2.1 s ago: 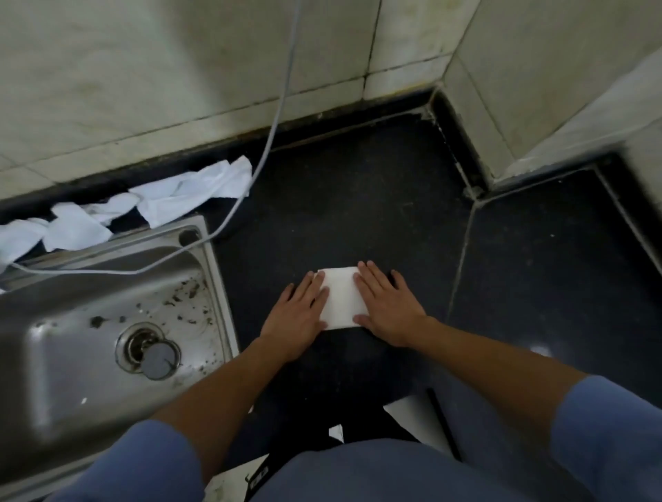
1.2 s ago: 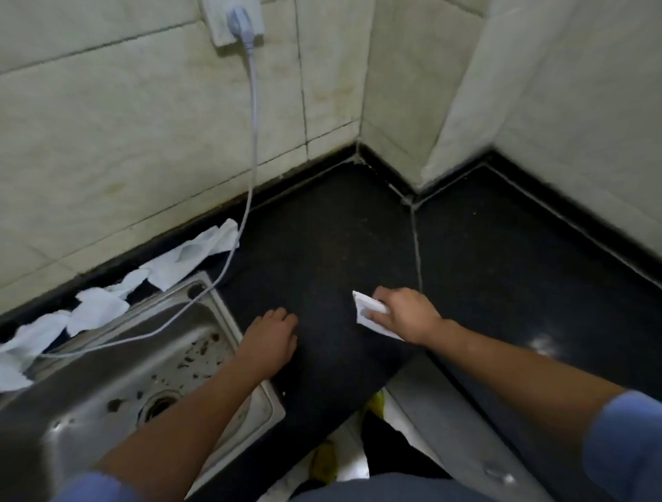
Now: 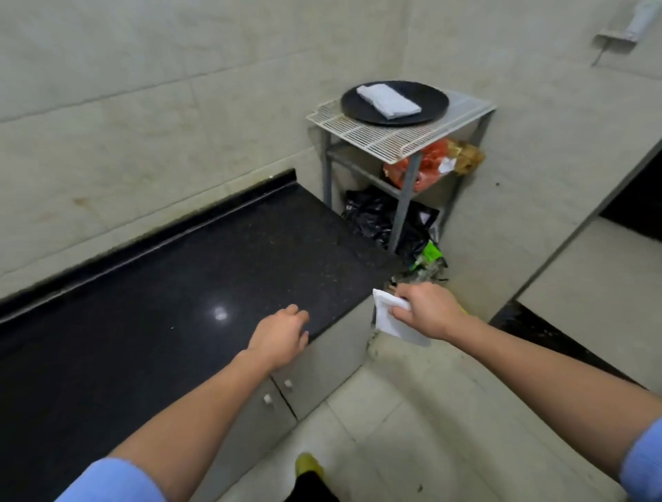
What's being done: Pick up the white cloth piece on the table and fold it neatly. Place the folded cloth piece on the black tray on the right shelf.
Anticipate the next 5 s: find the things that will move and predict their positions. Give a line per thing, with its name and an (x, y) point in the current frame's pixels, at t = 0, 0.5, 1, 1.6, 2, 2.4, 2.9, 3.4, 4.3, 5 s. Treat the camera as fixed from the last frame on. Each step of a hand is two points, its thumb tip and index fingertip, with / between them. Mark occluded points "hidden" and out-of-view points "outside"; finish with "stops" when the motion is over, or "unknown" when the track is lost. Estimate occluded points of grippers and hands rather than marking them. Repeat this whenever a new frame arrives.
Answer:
white cloth: (396, 318) (438, 179) (416, 75) (385, 82) (376, 91) (377, 88) hidden hidden hidden hidden
left hand: (308, 329)/(305, 319) (373, 188)/(372, 185) (378, 124)/(376, 123) (380, 115)/(376, 114) (379, 115)/(374, 115) (366, 111)/(361, 108) (270, 239)/(260, 240) outside unknown
right hand: (392, 308)/(400, 304) (436, 170)/(445, 170) (421, 65)/(421, 65) (381, 73)/(376, 73) (367, 95)/(361, 88) (361, 81)/(358, 77) (274, 178)/(270, 179) (127, 386)/(119, 382) unknown

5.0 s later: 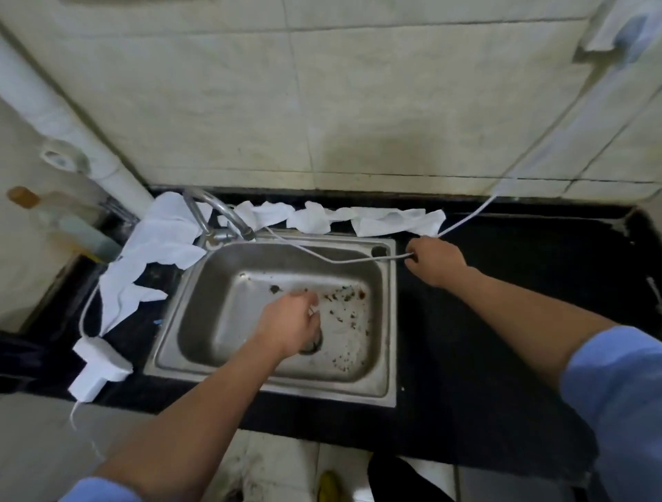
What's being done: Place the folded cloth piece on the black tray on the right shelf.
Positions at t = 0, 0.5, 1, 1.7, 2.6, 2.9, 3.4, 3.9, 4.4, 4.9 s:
white cloth: (396, 221) (393, 221) (408, 231) (462, 358) (481, 344) (479, 333) (471, 350) (471, 353) (465, 347) (462, 343)
left hand: (319, 309)/(317, 301) (321, 303)/(319, 299) (360, 288)/(358, 281) (431, 340)/(437, 334) (436, 301)/(434, 302) (452, 342)/(455, 328) (419, 406)/(425, 396) (428, 361)/(428, 363) (418, 318)/(416, 320) (427, 356)/(424, 358)
right hand: (407, 258)/(410, 252) (401, 228)/(400, 218) (427, 231)/(425, 229) (499, 380)/(490, 365) (526, 320)/(531, 317) (508, 365)/(512, 348) (528, 425)/(525, 424) (534, 377)/(531, 373) (514, 325)/(516, 324) (487, 361)/(482, 361)

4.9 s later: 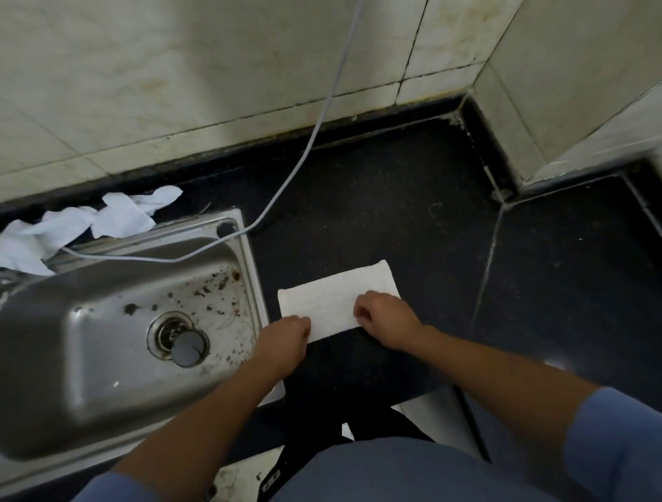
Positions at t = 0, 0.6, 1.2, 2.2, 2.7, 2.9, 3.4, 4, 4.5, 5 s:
white cloth: (336, 302) (341, 303) (326, 311) (325, 308) (325, 312) (325, 314) (385, 311) outside outside hidden
left hand: (304, 332)/(304, 334) (298, 335)/(303, 311) (273, 349)/(274, 330) (310, 325)/(305, 284) (275, 353)/(264, 322) (262, 363)/(250, 336) (280, 312)/(279, 286) (478, 501)/(491, 473) outside outside
right hand: (361, 312)/(359, 313) (386, 286)/(395, 276) (329, 301)/(333, 294) (340, 319)/(337, 280) (324, 301)/(319, 279) (320, 309)/(318, 295) (373, 290)/(385, 284) outside outside unknown

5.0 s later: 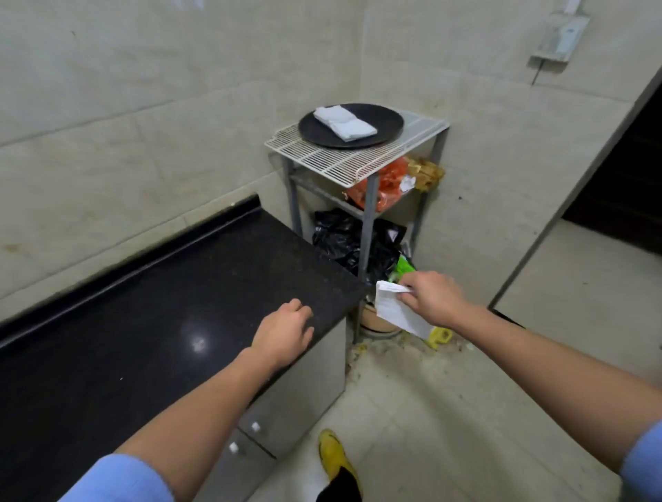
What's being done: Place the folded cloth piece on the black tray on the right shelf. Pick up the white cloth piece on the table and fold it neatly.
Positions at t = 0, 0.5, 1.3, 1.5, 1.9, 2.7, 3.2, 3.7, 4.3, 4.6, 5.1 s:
white cloth: (400, 309) (402, 166) (359, 123) (355, 129) (353, 127) hidden hidden hidden hidden hidden hidden
left hand: (314, 325)/(311, 312) (347, 198)/(344, 193) (338, 132)/(334, 132) (337, 136)/(333, 140) (337, 136)/(332, 143) (223, 318)/(213, 322) outside outside unknown
right hand: (398, 293)/(403, 292) (404, 155)/(408, 156) (350, 112)/(350, 111) (346, 115)/(342, 112) (345, 129)/(335, 121) (237, 247)/(234, 250) outside outside unknown

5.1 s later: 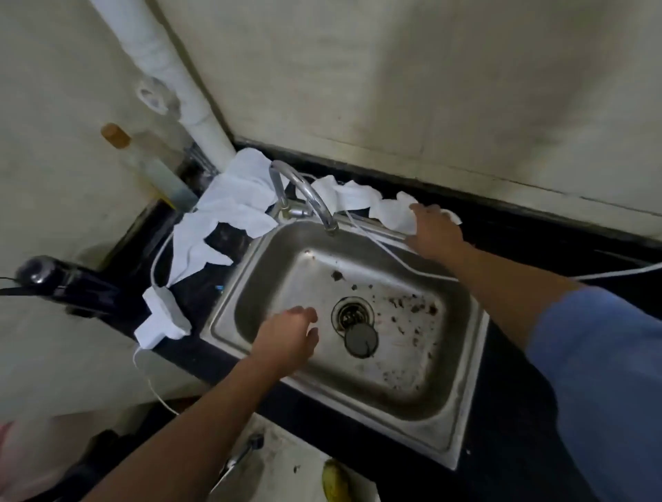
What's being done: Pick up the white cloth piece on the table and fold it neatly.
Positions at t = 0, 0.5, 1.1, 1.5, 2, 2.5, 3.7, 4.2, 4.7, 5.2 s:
white cloth: (401, 213) (406, 212) (553, 366) (554, 437) (546, 442) (614, 497) (574, 455) (559, 473) (557, 457) (567, 468)
left hand: (319, 323)/(319, 312) (325, 324)/(324, 314) (401, 361)/(403, 347) (470, 420)/(468, 410) (526, 438)/(521, 424) (548, 460)/(545, 454) (524, 483)/(526, 472) (538, 442)/(558, 409) outside/(519, 498) (496, 493)/(504, 490)
right hand: (405, 239)/(414, 208) (417, 218)/(420, 215) (554, 387)/(563, 383) (547, 500)/(550, 455) (607, 482)/(602, 475) outside outside outside/(632, 462) outside outside

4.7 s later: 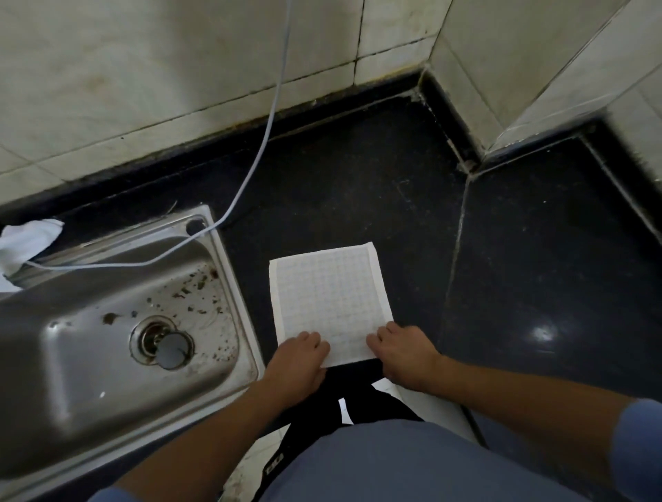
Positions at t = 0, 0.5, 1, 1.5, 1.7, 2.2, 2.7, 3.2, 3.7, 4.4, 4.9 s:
white cloth: (329, 306) (334, 309) (333, 290) (330, 288) (332, 291) (333, 291) (301, 299) (304, 295) (310, 295) (308, 306) (345, 312)
left hand: (320, 371)/(317, 358) (300, 372)/(304, 363) (280, 277)/(281, 279) (299, 309)/(295, 311) (288, 328)/(284, 332) (284, 317)/(285, 295) (244, 334)/(245, 320) (281, 322)/(289, 301) (285, 321)/(293, 302) (239, 404)/(240, 382) (222, 326)/(225, 314)
right hand: (409, 390)/(394, 364) (397, 352)/(401, 349) (381, 251)/(375, 244) (366, 290)/(363, 288) (387, 302)/(388, 301) (379, 279)/(386, 270) (290, 296)/(296, 282) (320, 298)/(310, 273) (341, 309)/(336, 278) (301, 300)/(300, 287) (330, 303)/(343, 287)

